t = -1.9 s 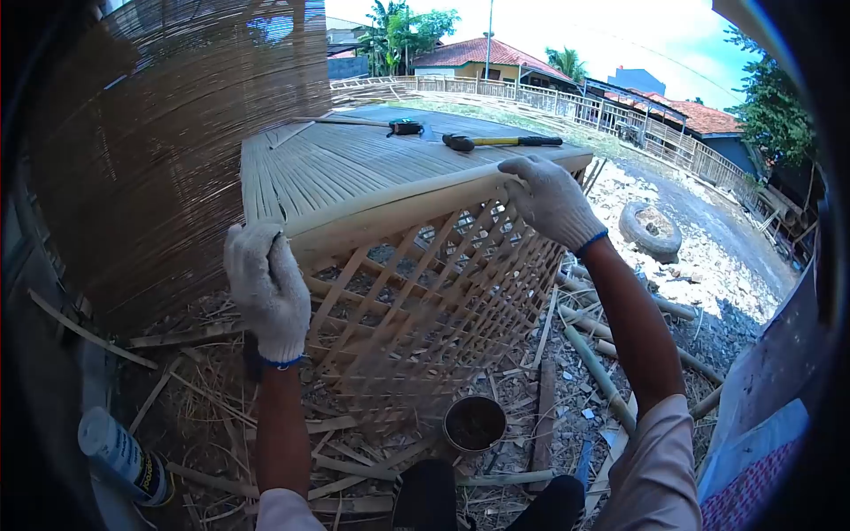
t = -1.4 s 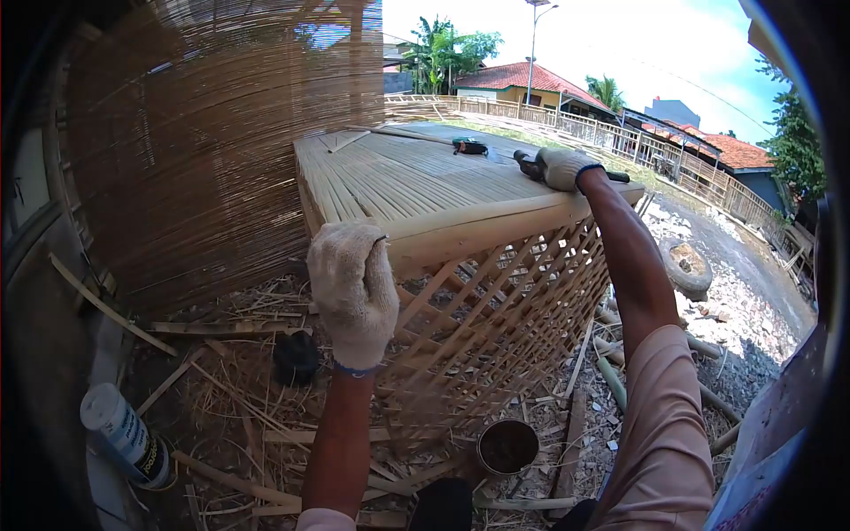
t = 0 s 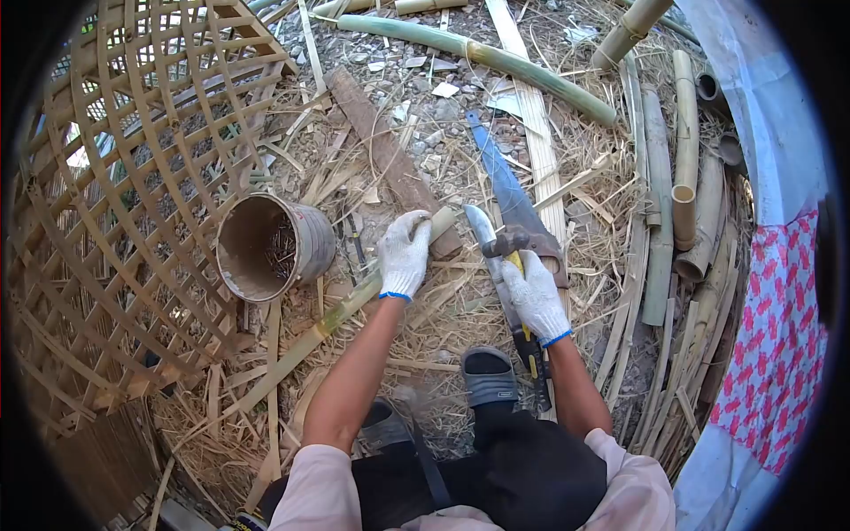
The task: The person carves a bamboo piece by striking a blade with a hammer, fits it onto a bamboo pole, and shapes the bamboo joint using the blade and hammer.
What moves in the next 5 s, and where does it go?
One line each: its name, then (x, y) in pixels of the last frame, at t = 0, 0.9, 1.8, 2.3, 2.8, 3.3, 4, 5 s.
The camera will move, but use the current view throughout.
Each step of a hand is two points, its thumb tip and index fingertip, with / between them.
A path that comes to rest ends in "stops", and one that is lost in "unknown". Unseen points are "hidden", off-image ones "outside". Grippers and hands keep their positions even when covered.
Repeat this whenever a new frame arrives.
yellow-handled hammer: (518, 267) (455, 227) (483, 240) (490, 257) (485, 260) (480, 252) (449, 235) (467, 216)
long green split bamboo strip: (332, 320) (325, 297) (321, 304) (314, 321) (319, 314) (320, 308) (306, 313) (329, 302)
right hand: (505, 264)/(510, 256) (449, 238)/(451, 194) (474, 247)/(481, 206) (484, 266)/(488, 223) (475, 262)/(482, 223) (473, 260)/(475, 217) (449, 245)/(448, 206) (462, 226)/(468, 209)

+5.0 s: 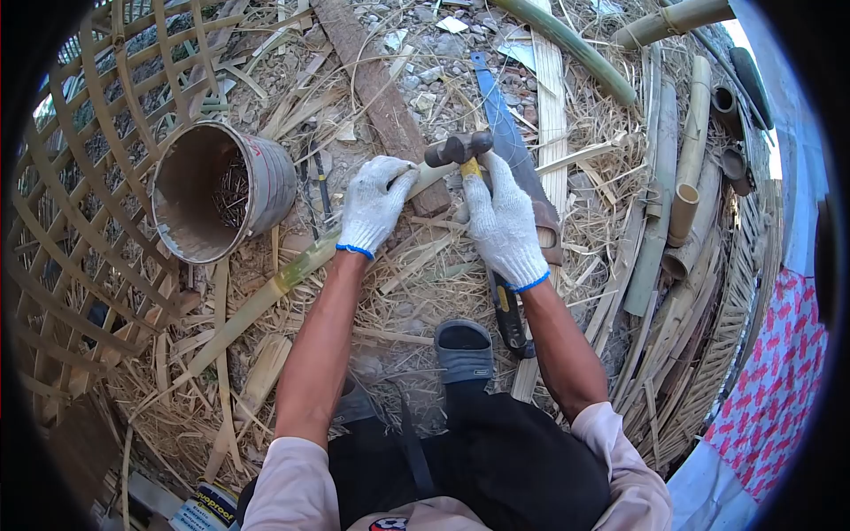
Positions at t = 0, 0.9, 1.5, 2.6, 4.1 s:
yellow-handled hammer: (470, 170) (472, 175) (502, 167) (488, 212) (414, 196)
long green split bamboo strip: (292, 275) (289, 278) (290, 274) (290, 278) (276, 287)
small metal nail: (412, 167) hidden hidden (400, 180) (394, 188)
left hand: (412, 177)/(410, 169) (419, 185)/(418, 174) (423, 183)/(421, 173) (399, 186)/(400, 174) (406, 191)/(397, 186)
right hand: (467, 182)/(473, 162) (469, 189)/(485, 148) (498, 180)/(507, 153) (490, 226)/(496, 195) (439, 217)/(400, 174)

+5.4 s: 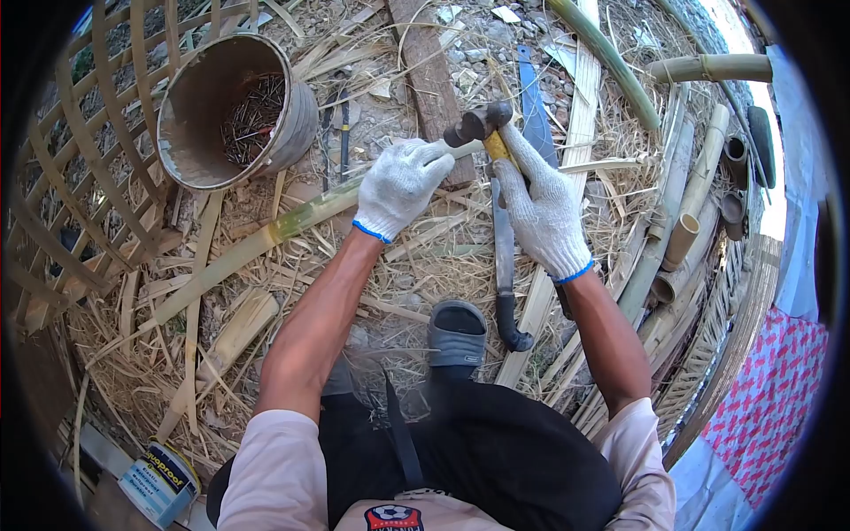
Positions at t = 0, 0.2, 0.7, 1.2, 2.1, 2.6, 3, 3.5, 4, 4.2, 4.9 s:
yellow-handled hammer: (497, 147) (502, 146) (491, 141) (468, 126) (509, 148) (509, 139) (484, 123) (475, 123) (497, 142) (511, 144) (509, 150)
left hand: (440, 169)/(450, 159) (434, 149)/(436, 139) (435, 150)/(436, 140) (439, 151)/(437, 141) (443, 157)/(442, 148) (435, 146)/(437, 139) (437, 146)/(438, 137) (440, 148)/(439, 138) (439, 160)/(448, 147) (437, 162)/(447, 153) (440, 154)/(439, 143)
right hand: (501, 166)/(504, 122) (503, 164)/(510, 123) (498, 161)/(500, 121) (477, 149)/(469, 109) (515, 166)/(518, 131) (513, 155)/(518, 114) (494, 142)/(488, 99) (485, 142)/(475, 111) (503, 162)/(503, 116) (515, 162)/(522, 112) (513, 168)/(519, 129)

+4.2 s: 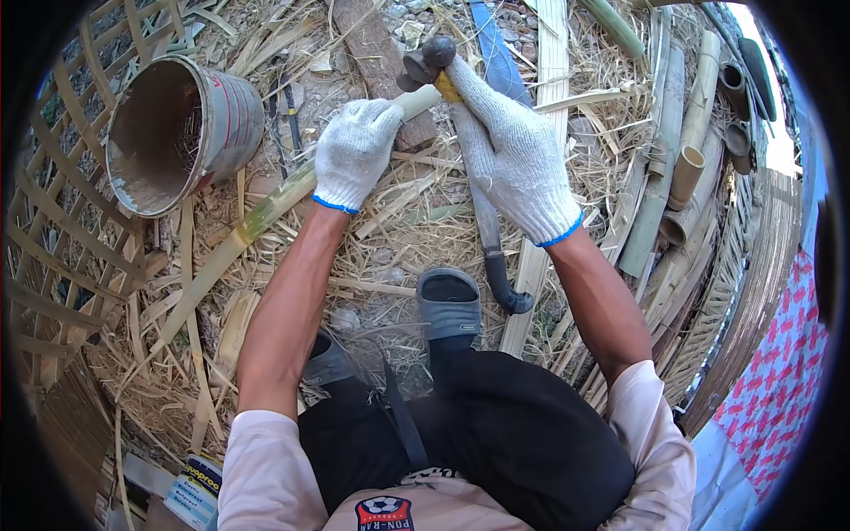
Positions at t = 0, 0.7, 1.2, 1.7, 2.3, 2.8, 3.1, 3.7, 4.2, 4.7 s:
yellow-handled hammer: (448, 89) (456, 97) (450, 94) (448, 106) (419, 114) (459, 109) (488, 129) (472, 115) (435, 100) (428, 91)
long green split bamboo strip: (252, 227) (252, 228) (251, 226) (251, 226) (247, 229) (246, 230) (251, 226) (278, 255) stops
left hand: (390, 126)/(397, 113) (390, 116)/(389, 104) (397, 115)/(394, 104) (398, 115)/(390, 102) (399, 118)/(391, 107) (403, 125)/(391, 96) (391, 135)/(370, 113) (393, 130)/(370, 114) (396, 104)/(389, 102) (395, 103)/(388, 104)
right hand: (458, 108)/(451, 50) (464, 116)/(465, 71) (457, 126)/(457, 71) (455, 124)/(463, 69) (436, 140)/(425, 83) (462, 137)/(468, 81) (488, 144)/(502, 98) (470, 136)/(482, 90) (444, 121)/(447, 61) (442, 122)/(437, 59)

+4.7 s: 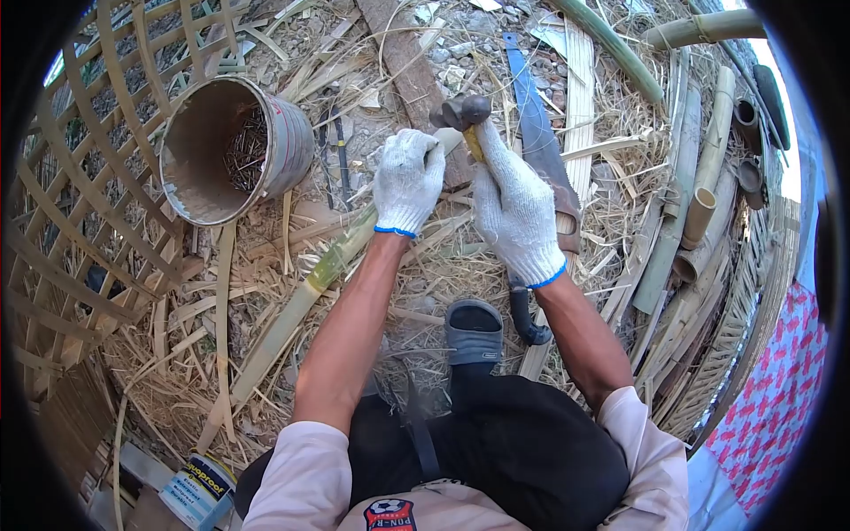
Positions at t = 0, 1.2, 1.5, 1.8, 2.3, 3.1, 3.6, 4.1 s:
yellow-handled hammer: (474, 143) (504, 187) (508, 185) (513, 181) (495, 156) (494, 141) stops
left hand: (439, 147)/(432, 146) (436, 154)/(429, 137) (436, 159)/(425, 130) (439, 140)/(433, 127) (442, 138)/(434, 137) stops
right hand: (484, 171)/(483, 116) (501, 204)/(517, 155) (506, 204)/(517, 160) (512, 195)/(524, 151) (491, 187)/(513, 134) (493, 175)/(507, 131) (488, 170)/(503, 133) (490, 174)/(501, 134)

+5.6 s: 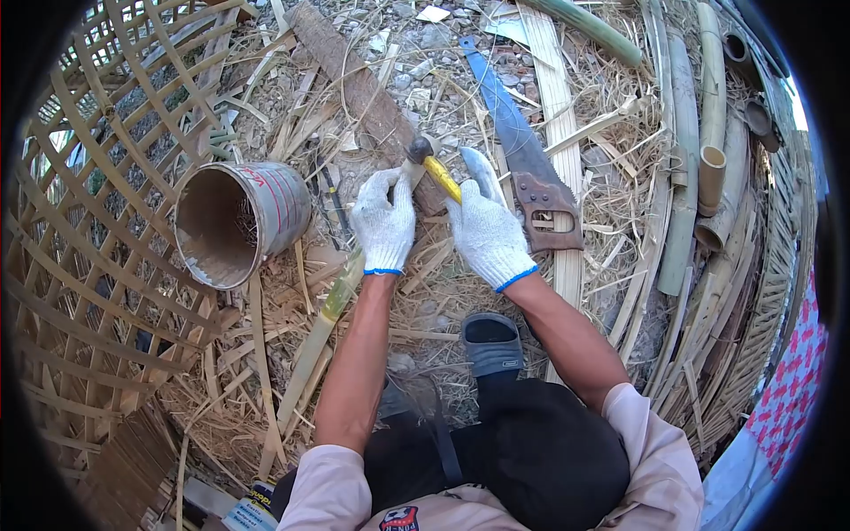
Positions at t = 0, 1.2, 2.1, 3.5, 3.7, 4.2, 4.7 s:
yellow-handled hammer: (445, 181) (442, 185) (443, 184) (470, 181) (467, 178) (438, 190) (450, 193)
long green split bamboo strip: (333, 305) (328, 310) (405, 189) (331, 311) (331, 312) (326, 312) (322, 313)
left hand: (402, 177)/(401, 176) (391, 191)/(390, 191) (402, 170)/(401, 163) (396, 183)/(397, 174) (403, 181)/(401, 174) (410, 182)/(401, 178) (402, 188)/(391, 180)
right hand: (449, 201)/(466, 188) (448, 208)/(464, 205) (448, 208)/(465, 205) (479, 208)/(486, 160) (479, 207)/(483, 169) (450, 219)/(462, 205) (460, 223)/(470, 206)

